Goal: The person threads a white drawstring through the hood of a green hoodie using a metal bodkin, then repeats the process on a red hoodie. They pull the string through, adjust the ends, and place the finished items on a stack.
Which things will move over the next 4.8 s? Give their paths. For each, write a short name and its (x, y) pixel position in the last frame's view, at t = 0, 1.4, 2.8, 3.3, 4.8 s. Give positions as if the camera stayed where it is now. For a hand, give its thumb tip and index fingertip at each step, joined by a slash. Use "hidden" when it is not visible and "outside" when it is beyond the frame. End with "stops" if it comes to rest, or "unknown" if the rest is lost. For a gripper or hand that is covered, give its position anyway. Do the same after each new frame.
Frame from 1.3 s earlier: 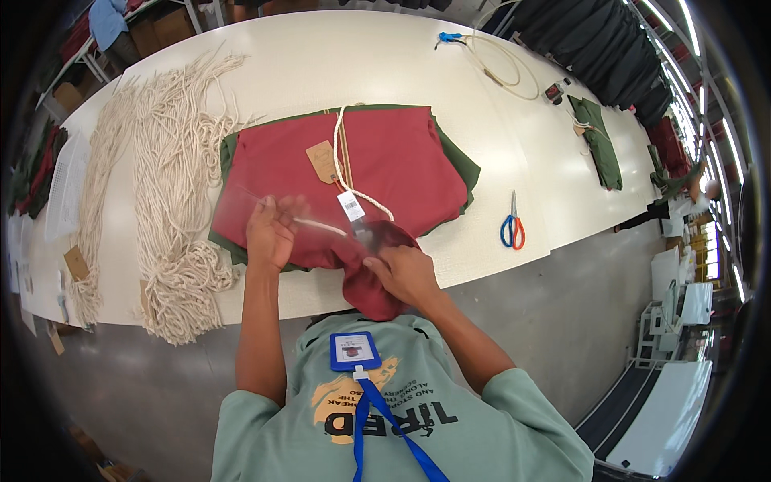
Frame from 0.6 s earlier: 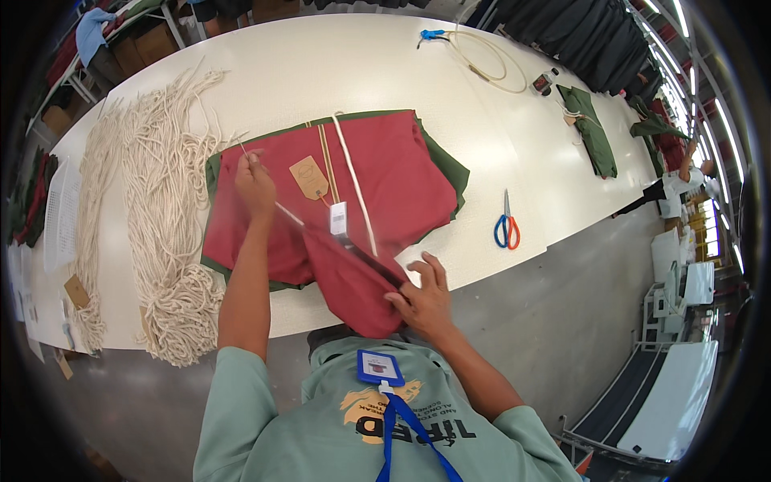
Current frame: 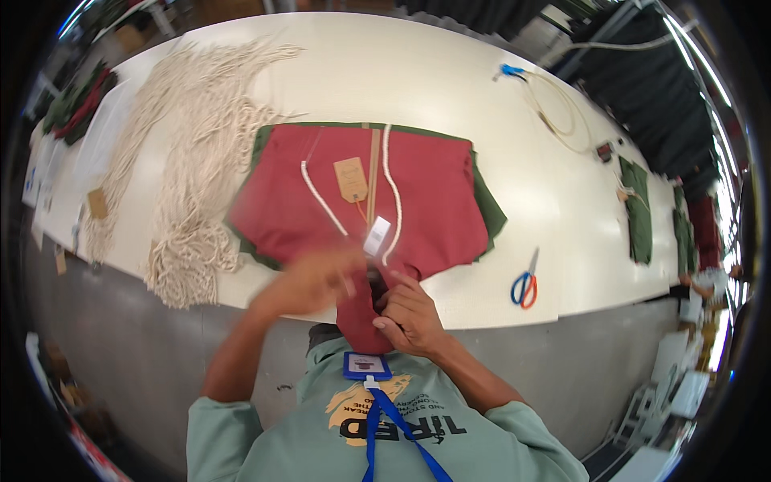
red hoodie: (365, 217) (367, 247) (367, 237) (361, 238) (360, 240)
white drawstring: (394, 199) (364, 244) (366, 233) (365, 233) (369, 227)
left hand: (346, 288)/(365, 265) (386, 394)/(383, 391) (378, 386)/(372, 387) (369, 387)/(365, 387) (366, 388)/(360, 387)
right hand: (372, 321)/(385, 318) (331, 203)/(348, 197) (365, 187)/(373, 183) (367, 154)/(376, 151) (369, 159)/(376, 151)

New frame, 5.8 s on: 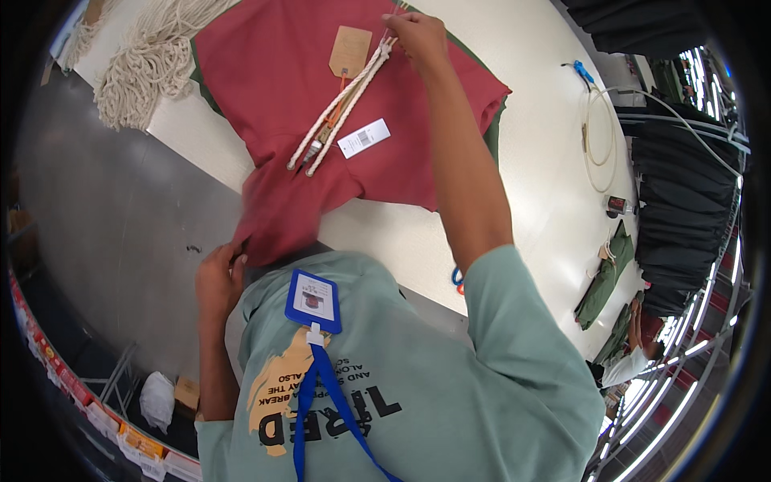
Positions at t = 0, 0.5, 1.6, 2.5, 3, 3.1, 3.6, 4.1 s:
red hoodie: (335, 120) (351, 96) stops
white drawstring: (343, 102) (322, 117) (345, 144) (337, 170) (344, 180) (343, 179) (347, 183) (351, 177)
metal bodkin: (394, 14) (375, 74) (419, 146) (412, 148) (406, 148) (406, 147) (411, 150) (423, 150)
left hand: (243, 257)/(240, 241) (311, 151)/(331, 146) (331, 154)/(357, 130) (331, 171)/(353, 137) (338, 180)/(359, 147) (337, 181)/(360, 146) (339, 183)/(364, 148) (345, 185)/(362, 174)
right hand: (382, 18)/(387, 26) (340, 91)/(344, 112) (397, 147)/(397, 153) (403, 147)/(397, 155) (395, 149)/(393, 159) (394, 149)/(392, 161) (405, 149)/(399, 159) (409, 149)/(407, 159)

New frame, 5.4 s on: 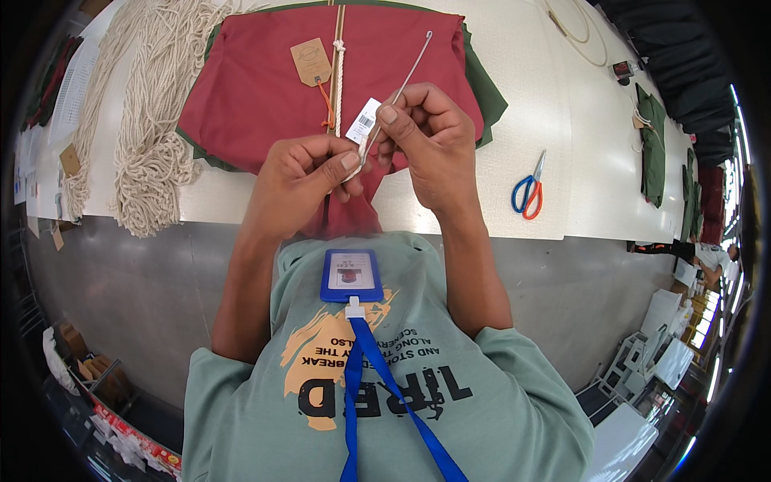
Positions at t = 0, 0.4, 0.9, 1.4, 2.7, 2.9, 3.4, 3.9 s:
white drawstring: (359, 161) (359, 161) (357, 159) (361, 155) (339, 122) (342, 123) (352, 147) (342, 125)
metal bodkin: (398, 95) (403, 93) (407, 92) (418, 89) (488, 93) (442, 116) (412, 121) (467, 194)
left hand: (352, 155)/(362, 165) (351, 153)/(362, 160) (347, 149)/(361, 157) (348, 150)/(362, 159) (349, 149)/(364, 162) (359, 150)/(376, 166) (343, 145)/(359, 173) (342, 143)/(356, 169)
right hand: (383, 105)/(389, 112) (388, 101)/(394, 108) (390, 102)/(392, 109) (402, 96)/(405, 105) (518, 55)/(511, 68) (457, 68)/(440, 84) (376, 132)/(375, 129) (468, 192)/(474, 193)

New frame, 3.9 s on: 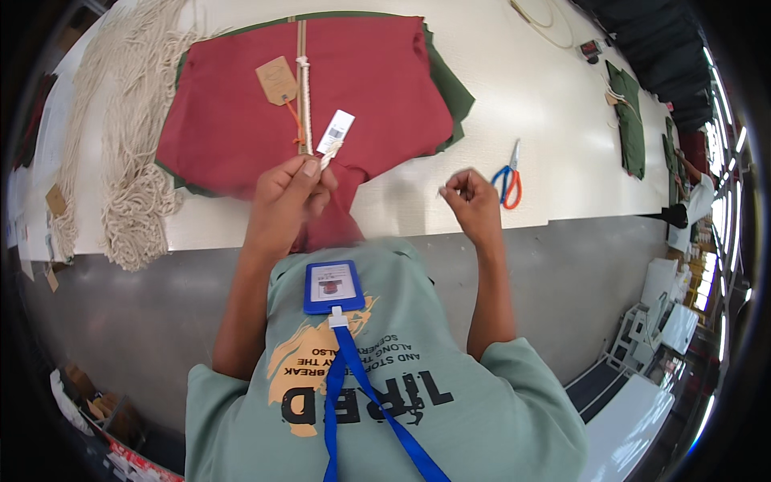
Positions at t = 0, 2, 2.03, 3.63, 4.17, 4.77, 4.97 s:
metal bodkin: (443, 193) (457, 178) stops
left hand: (311, 160)/(329, 183) (369, 189)/(371, 204) (367, 190)/(371, 204) (344, 167)/(348, 175) (354, 166)/(351, 166) (344, 159)/(338, 153) (338, 152)/(337, 143)
right hand: (444, 191)/(450, 190) (394, 201)/(386, 168) (393, 199)/(385, 171) (346, 155)/(346, 155) (348, 156)/(354, 154) (345, 147)/(351, 148) (347, 139)/(351, 148)

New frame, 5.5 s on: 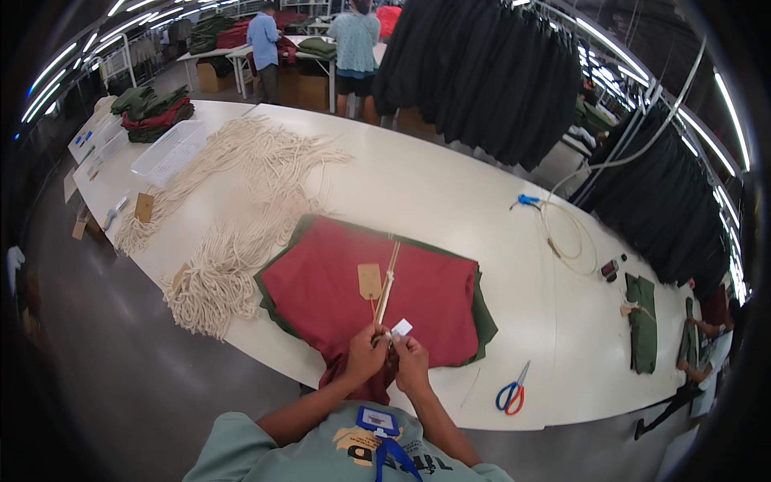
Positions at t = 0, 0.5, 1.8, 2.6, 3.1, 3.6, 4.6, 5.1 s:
white drawstring: (379, 323) (381, 325) (379, 332) (379, 326) (376, 322) (382, 326) (382, 339) (388, 335)
left hand: (385, 335)/(386, 333) (386, 333)/(386, 337) (383, 345)/(386, 342) (387, 342)/(384, 353) (390, 333)/(374, 347) (410, 355)/(398, 360) (423, 380)/(418, 387) (422, 372)/(422, 373)
right hand: (395, 337)/(393, 343) (396, 336)/(397, 340) (401, 344)/(401, 343) (398, 360)/(395, 351) (384, 363)/(389, 369) (406, 375)/(408, 373) (433, 386)/(432, 383) (506, 396)/(515, 399)

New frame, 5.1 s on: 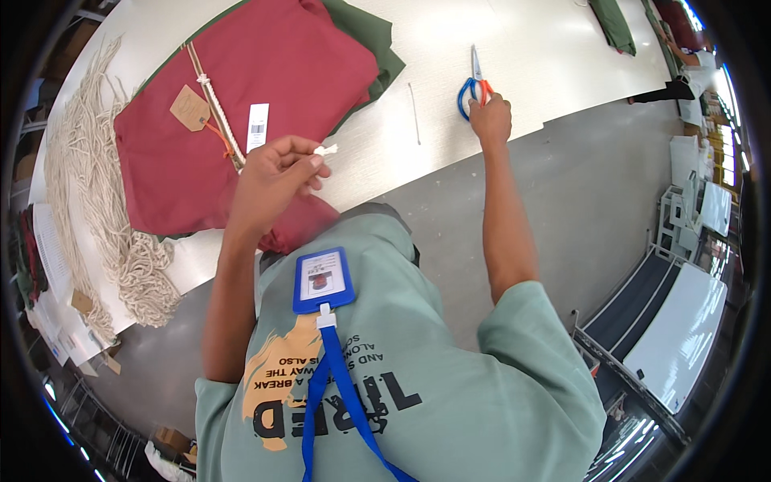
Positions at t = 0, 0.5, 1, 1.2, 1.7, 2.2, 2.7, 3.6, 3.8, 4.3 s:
red hoodie: (239, 127) (239, 127) (239, 127) (239, 127) (239, 127) (239, 127) (239, 127) (239, 127) (239, 127) (269, 130)
white drawstring: (237, 151) (239, 154) (245, 169) (246, 174) (246, 175) (246, 172) (235, 155) (242, 140) (233, 141) (238, 150)
blue and orange scissors: (476, 87) (475, 182) (344, 292) (340, 295) (340, 295) (341, 299) (372, 293) (464, 129) (460, 111) (423, 127)
left hand: (314, 155)/(321, 153) (342, 173)/(350, 177) (347, 228)/(356, 229) (348, 239)/(351, 238) (353, 250)/(352, 248) (360, 249)/(357, 249) (347, 220)/(356, 221) (202, 104)/(194, 106) (204, 166)/(198, 167) (319, 239)/(296, 238)
right hand: (472, 103)/(487, 101) (451, 186)/(455, 184) (316, 287)/(349, 289) (310, 292)/(343, 294) (314, 290)/(340, 301) (317, 289)/(336, 307) (357, 284)/(356, 294) (452, 144)/(470, 146) (459, 127)/(477, 127) (217, 107)/(206, 114)

